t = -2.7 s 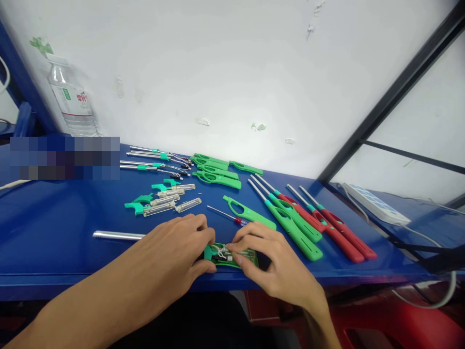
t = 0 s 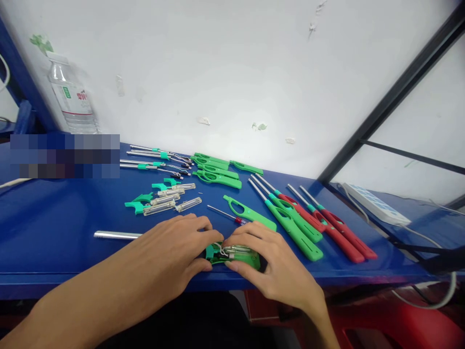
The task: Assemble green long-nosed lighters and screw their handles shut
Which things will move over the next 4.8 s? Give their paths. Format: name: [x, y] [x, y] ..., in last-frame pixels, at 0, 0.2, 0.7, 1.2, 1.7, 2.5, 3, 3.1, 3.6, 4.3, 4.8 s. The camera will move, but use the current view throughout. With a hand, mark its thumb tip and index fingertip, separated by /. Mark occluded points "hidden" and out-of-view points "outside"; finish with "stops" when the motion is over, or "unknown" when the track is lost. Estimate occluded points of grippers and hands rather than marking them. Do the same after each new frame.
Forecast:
left hand: [201, 261]/[222, 247] [204, 260]/[219, 250] [204, 261]/[216, 249] [205, 259]/[214, 249] [202, 258]/[207, 261] [202, 257]/[209, 260] [202, 259]/[206, 262] [202, 258]/[207, 261] [203, 261]/[208, 260] stops

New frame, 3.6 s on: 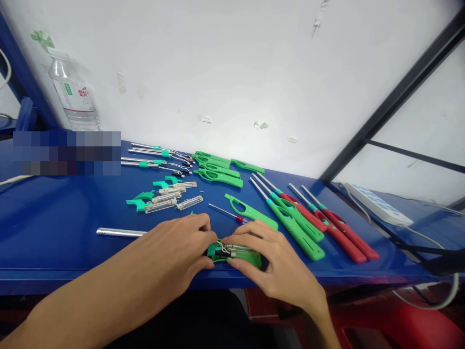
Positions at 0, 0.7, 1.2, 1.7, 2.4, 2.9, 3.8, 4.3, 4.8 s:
right hand: [229, 259]/[221, 248] [229, 259]/[221, 249] [229, 257]/[221, 249] [230, 253]/[222, 247] [242, 226]/[233, 214] [257, 218]/[247, 208] [259, 219]/[247, 210] [263, 218]/[250, 212] [258, 218]/[248, 208]

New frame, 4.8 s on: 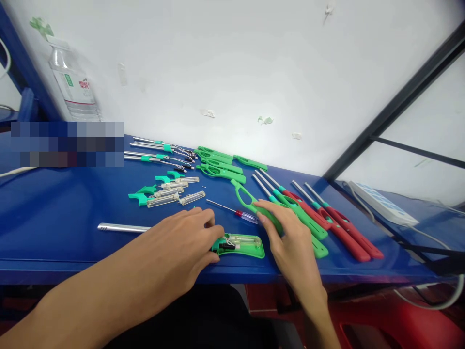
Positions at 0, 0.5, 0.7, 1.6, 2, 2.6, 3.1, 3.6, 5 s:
green lighter handle cover: [257, 208] [249, 214] [248, 214] [236, 234] [236, 234] [235, 241] [235, 242] [236, 231] [236, 229]
left hand: [209, 253]/[215, 251] [221, 252]/[224, 251] [218, 247]/[225, 250] [189, 226]/[204, 232] [192, 229]/[215, 226] [190, 229]/[203, 237] [191, 227]/[199, 237] [191, 230]/[198, 230] [180, 228]/[186, 237]
right hand: [262, 214]/[252, 204] [256, 218]/[247, 209] [256, 220]/[246, 210] [241, 235]/[233, 230] [240, 237]/[233, 233] [237, 249]/[232, 241] [236, 251]/[232, 244] [249, 237]/[239, 233] [249, 230]/[236, 225]

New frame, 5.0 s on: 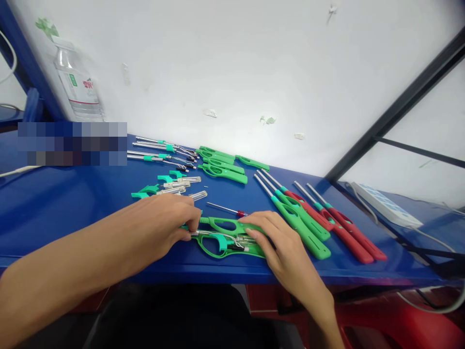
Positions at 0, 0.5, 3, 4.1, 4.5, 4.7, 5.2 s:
green lighter handle cover: [238, 228] [238, 228] [243, 213] [245, 230] [249, 242] [244, 248] [237, 252]
left hand: [182, 227]/[188, 236] [182, 231]/[186, 236] [188, 242]/[221, 251] [205, 236]/[231, 244] [209, 229]/[223, 248] [214, 232]/[225, 250] [213, 231]/[223, 248]
right hand: [251, 230]/[238, 225] [250, 230]/[238, 225] [259, 220]/[247, 210] [240, 243]/[247, 243] [243, 245]/[247, 245] [247, 246]/[245, 244] [243, 244]/[239, 245]

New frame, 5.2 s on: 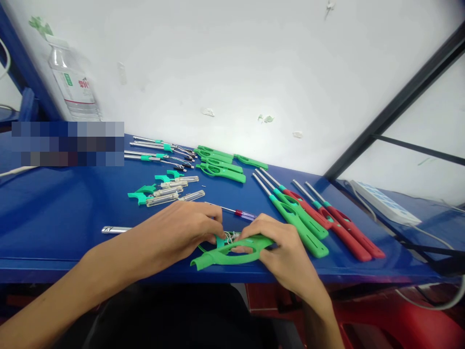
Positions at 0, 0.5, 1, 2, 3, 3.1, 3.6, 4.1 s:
green lighter handle cover: [234, 252] [231, 254] [228, 257] [223, 256] [251, 246] [245, 243] [236, 249] [261, 224]
left hand: [210, 231]/[220, 249] [203, 230]/[222, 246] [209, 229]/[220, 245] [207, 230]/[219, 246] [207, 227]/[217, 247] [207, 226]/[214, 246] [192, 228]/[212, 247] [202, 224]/[218, 244]
right hand: [240, 244]/[236, 245] [245, 238]/[235, 246] [245, 237]/[233, 246] [240, 238]/[234, 244] [252, 237]/[246, 239] [251, 237]/[246, 239] [251, 237]/[242, 242] [257, 225]/[255, 230]

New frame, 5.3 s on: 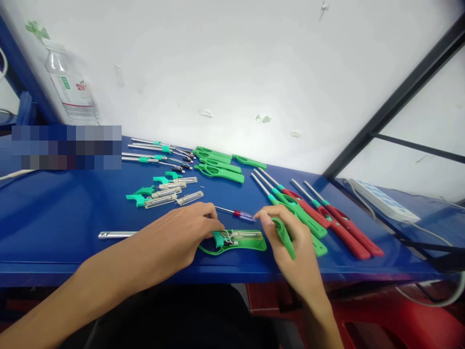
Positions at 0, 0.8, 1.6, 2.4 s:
green lighter handle cover: [284, 237] [248, 257] [236, 267] [263, 205]
left hand: [197, 229]/[222, 238] [186, 238]/[220, 245] [189, 236]/[222, 244] [215, 232]/[221, 243]
right hand: [260, 218]/[257, 225] [245, 234]/[235, 242] [246, 243]/[226, 244] [260, 216]/[262, 205]

